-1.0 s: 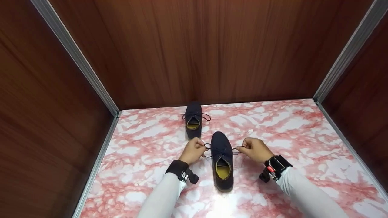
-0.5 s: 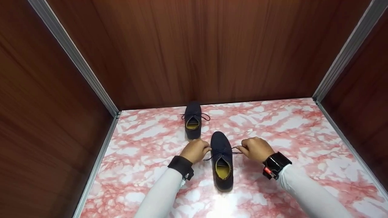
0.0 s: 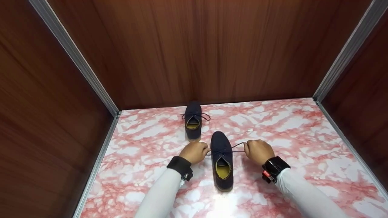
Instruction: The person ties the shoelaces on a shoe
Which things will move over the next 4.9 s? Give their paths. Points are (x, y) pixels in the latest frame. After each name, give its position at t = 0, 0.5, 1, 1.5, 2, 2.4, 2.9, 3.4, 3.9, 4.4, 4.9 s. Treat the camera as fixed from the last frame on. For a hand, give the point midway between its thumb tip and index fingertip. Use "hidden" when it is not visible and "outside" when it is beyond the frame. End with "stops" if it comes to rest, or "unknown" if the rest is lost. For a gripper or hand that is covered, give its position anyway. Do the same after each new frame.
navy lace-up shoe with yellow lining: (222, 160) (222, 160) (222, 161) (222, 161) (222, 161) (222, 161) (222, 161) (222, 161) (222, 160) (222, 160) (224, 144)
left hand: (210, 150) (207, 152) (209, 156) (210, 156) (212, 156) (210, 155) (207, 154) (213, 157) (218, 157) (224, 165) (225, 151)
right hand: (250, 145) (251, 146) (250, 151) (248, 153) (247, 153) (249, 150) (249, 151) (243, 152) (237, 163) (235, 171) (233, 157)

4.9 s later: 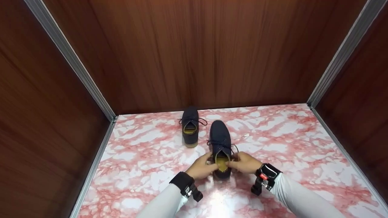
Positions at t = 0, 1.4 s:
navy lace-up shoe with yellow lining: (221, 149) (217, 127)
left hand: (222, 156) (217, 129)
right hand: (230, 162) (227, 131)

